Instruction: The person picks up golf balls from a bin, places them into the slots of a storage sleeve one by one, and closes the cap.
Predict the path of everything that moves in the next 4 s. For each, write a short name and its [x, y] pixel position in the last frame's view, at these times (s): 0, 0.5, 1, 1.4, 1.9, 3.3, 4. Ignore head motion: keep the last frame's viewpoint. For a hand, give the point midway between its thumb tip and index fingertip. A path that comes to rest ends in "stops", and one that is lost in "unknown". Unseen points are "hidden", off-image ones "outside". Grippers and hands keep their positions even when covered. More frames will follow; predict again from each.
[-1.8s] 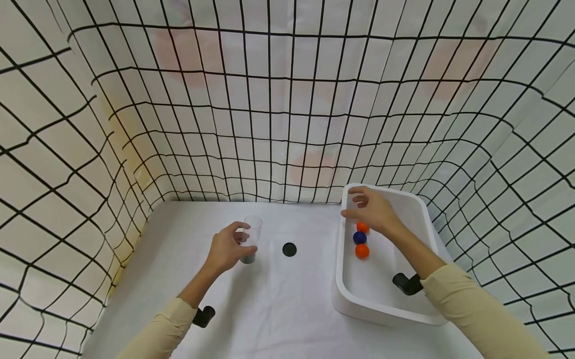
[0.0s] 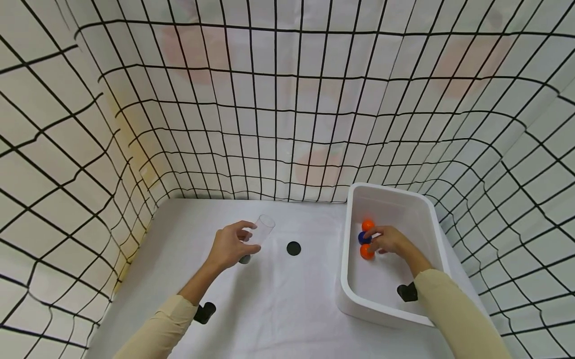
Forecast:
clear plastic storage sleeve: [256, 238] [253, 238] [253, 239] [253, 240] [257, 239] [283, 224] [288, 225]
orange golf ball: [367, 251] [367, 251] [366, 252] [365, 253] [367, 238] [315, 208] [307, 212]
left hand: [263, 238] [259, 238] [260, 238] [260, 239] [263, 238] [289, 226] [296, 225]
right hand: [370, 243] [368, 249] [365, 252] [366, 253] [369, 234] [318, 206] [307, 211]

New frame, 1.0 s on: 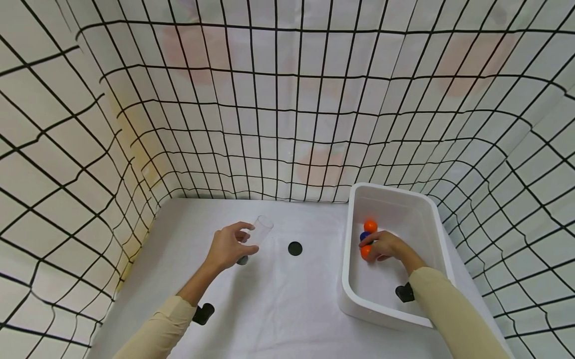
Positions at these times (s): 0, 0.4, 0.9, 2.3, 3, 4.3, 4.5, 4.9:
clear plastic storage sleeve: [254, 239] [254, 240] [258, 239] [284, 224] [289, 225] [277, 218] [274, 218] [272, 219]
orange golf ball: [367, 252] [367, 254] [369, 238] [316, 208] [308, 212] hidden hidden hidden
left hand: [261, 238] [261, 239] [264, 238] [290, 227] [297, 225] [283, 218] [279, 218] [278, 218]
right hand: [367, 252] [368, 253] [370, 235] [318, 206] [308, 211] [351, 199] [366, 206] [367, 218]

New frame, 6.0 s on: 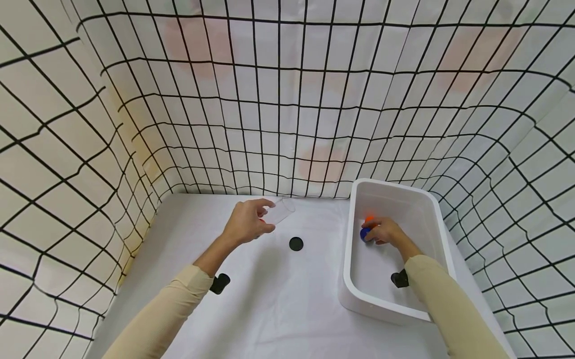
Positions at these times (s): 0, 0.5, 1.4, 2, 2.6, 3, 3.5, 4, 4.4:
clear plastic storage sleeve: [272, 215] [273, 216] [274, 217] [280, 220] [287, 220] [289, 220] [287, 222] [282, 221] [278, 222]
blue golf ball: [366, 234] [366, 236] [372, 206] [355, 200] [314, 208] [309, 211] [286, 224] [281, 224] [276, 224]
left hand: [278, 215] [279, 216] [280, 217] [286, 220] [295, 222] [296, 222] [295, 223] [289, 223] [284, 223]
right hand: [368, 233] [367, 235] [371, 204] [353, 197] [314, 206] [309, 209] [308, 210] [331, 196] [362, 193]

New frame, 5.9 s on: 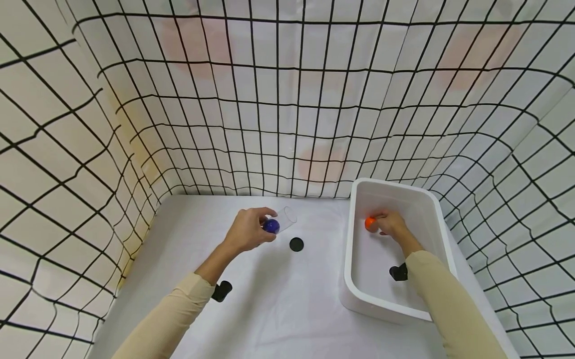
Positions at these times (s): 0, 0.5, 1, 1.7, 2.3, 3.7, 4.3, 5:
clear plastic storage sleeve: [274, 224] [272, 225] [271, 226] [271, 225] [274, 224] [284, 227] [269, 223] [236, 222]
blue golf ball: [271, 226] [270, 226] [268, 228] [269, 227] [272, 226] [283, 228] [267, 224] [234, 224]
orange golf ball: [371, 223] [366, 229] [360, 230] [365, 218] [365, 194] [302, 226] [280, 221] [243, 217]
left hand: [280, 226] [279, 225] [277, 227] [277, 226] [280, 225] [293, 229] [277, 224] [244, 222]
right hand: [376, 220] [371, 226] [362, 229] [364, 215] [363, 191] [303, 216] [302, 204] [283, 198]

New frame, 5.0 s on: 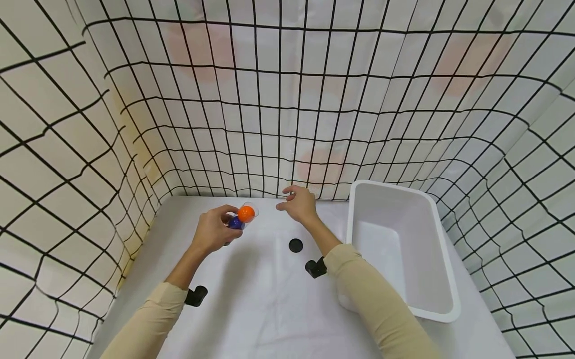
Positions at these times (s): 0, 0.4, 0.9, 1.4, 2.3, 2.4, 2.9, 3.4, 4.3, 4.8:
clear plastic storage sleeve: [237, 222] [235, 227] [239, 232] [240, 235] [248, 239] [250, 240] [257, 242] stops
blue golf ball: [235, 224] [233, 229] [238, 233] [240, 236] [247, 240] [249, 241] [256, 243] stops
orange golf ball: [246, 214] [243, 218] [248, 223] [249, 226] [256, 231] [258, 232] [264, 233] stops
round black cap: [296, 245] [296, 245] [295, 244] [295, 242] [285, 223] [283, 217] [275, 213] [277, 216] [272, 227] [271, 228]
left hand: [245, 222] [242, 226] [247, 231] [249, 233] [256, 238] [257, 240] [264, 240] stops
right hand: [283, 199] [280, 213] [291, 231] [295, 241] [286, 222] [284, 217] [276, 209] [277, 211] [279, 222] [275, 227]

